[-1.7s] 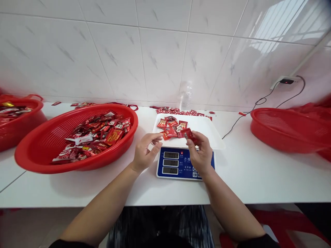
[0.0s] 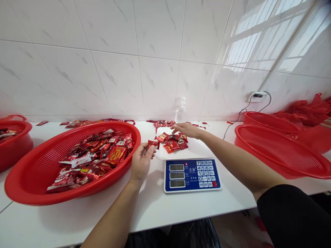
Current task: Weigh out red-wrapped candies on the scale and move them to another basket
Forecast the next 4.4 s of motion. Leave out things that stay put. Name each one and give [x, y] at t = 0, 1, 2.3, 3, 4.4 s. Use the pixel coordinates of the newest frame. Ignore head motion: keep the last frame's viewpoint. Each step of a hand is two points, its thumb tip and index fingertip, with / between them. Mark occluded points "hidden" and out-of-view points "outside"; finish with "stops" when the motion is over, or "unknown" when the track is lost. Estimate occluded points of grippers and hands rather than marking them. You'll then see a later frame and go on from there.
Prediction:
right hand: [173, 126]/[171, 131] [176, 127]/[175, 126] [176, 135]/[176, 128] [170, 136]/[170, 135] [191, 140]/[190, 128]

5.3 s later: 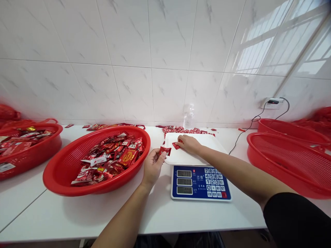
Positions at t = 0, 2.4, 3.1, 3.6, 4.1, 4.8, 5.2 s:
small red candy packet: [165, 150] [184, 149] stops
red and white candy packets: hidden hidden hidden [105, 166] [113, 167] [140, 132] [192, 140]
left hand: [166, 153]/[166, 152] [125, 149]/[124, 146] [116, 151]/[108, 150] [113, 167]/[112, 159] [118, 166]/[117, 161] [136, 130]/[131, 128] [180, 133]/[177, 134]

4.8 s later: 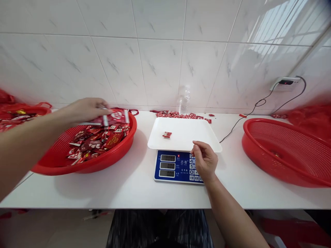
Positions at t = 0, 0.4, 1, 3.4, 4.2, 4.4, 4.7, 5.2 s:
red and white candy packets: [113, 117] [168, 126] [177, 129] [173, 128] stops
red patterned candy packet: hidden hidden hidden [82, 151] [164, 126] [176, 139] stops
long dark red candy packet: hidden hidden hidden hidden hidden [164, 123] [165, 126] [171, 129]
left hand: [114, 114]/[110, 112] [165, 118]/[163, 119] [177, 126]/[172, 119] [85, 132]/[78, 140] [168, 130]/[170, 128] [169, 126]/[172, 118] [165, 125]/[171, 120] [176, 128]/[178, 127]
right hand: [195, 147]/[193, 143] [194, 147]/[191, 143] [192, 147]/[189, 143] stops

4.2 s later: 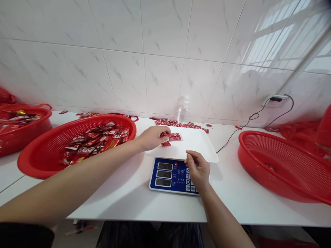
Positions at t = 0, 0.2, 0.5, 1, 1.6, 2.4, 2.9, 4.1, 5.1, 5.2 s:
red patterned candy packet: [163, 134] [173, 147] stops
long dark red candy packet: hidden [164, 131] [165, 134] [171, 138] [170, 147] [170, 147] [167, 145] [168, 138] stops
left hand: [168, 138]/[170, 136] [169, 135]/[172, 127] [165, 133]/[171, 128] [175, 137]/[178, 135] [147, 140]/[151, 132] [139, 148]/[141, 139] [140, 148]/[142, 140] [140, 148]/[142, 140] [145, 149]/[146, 141] [145, 149]/[146, 141]
right hand: [188, 157]/[186, 153] [189, 157]/[186, 153] [188, 157]/[186, 153] [189, 157]/[186, 153] [189, 158]/[187, 154] [181, 149]/[179, 143] [175, 142]/[173, 138] [183, 147]/[181, 145] [197, 169]/[194, 164] [197, 169]/[195, 164]

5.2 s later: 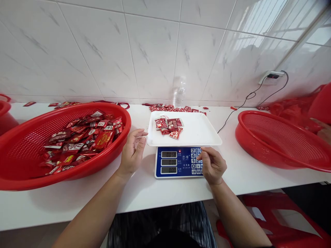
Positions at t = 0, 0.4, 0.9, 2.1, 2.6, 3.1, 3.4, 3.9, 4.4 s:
left hand: [144, 140]/[144, 131] [145, 140]/[144, 131] [145, 140]/[144, 131] [160, 130]/[159, 121] [181, 125]/[171, 117] [183, 132]/[177, 120] [174, 116]/[170, 110] [84, 152]/[71, 153] [69, 146]/[65, 143]
right hand: [203, 154]/[201, 150] [203, 154]/[201, 150] [202, 154]/[200, 150] [199, 155]/[197, 150] [198, 156]/[196, 152] [198, 157]/[194, 152] [197, 157]/[194, 152] [198, 162]/[196, 156] [197, 161]/[194, 157]

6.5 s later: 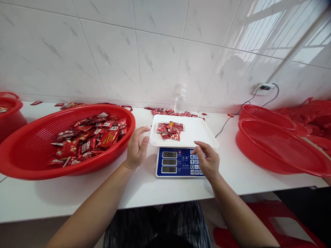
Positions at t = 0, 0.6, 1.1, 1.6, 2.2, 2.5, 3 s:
right hand: [197, 148]/[194, 143] [178, 130]/[175, 126] [170, 129]/[167, 126] [173, 127]/[171, 123] [175, 127]/[170, 129] [177, 127]/[171, 129] [179, 127]/[172, 130]

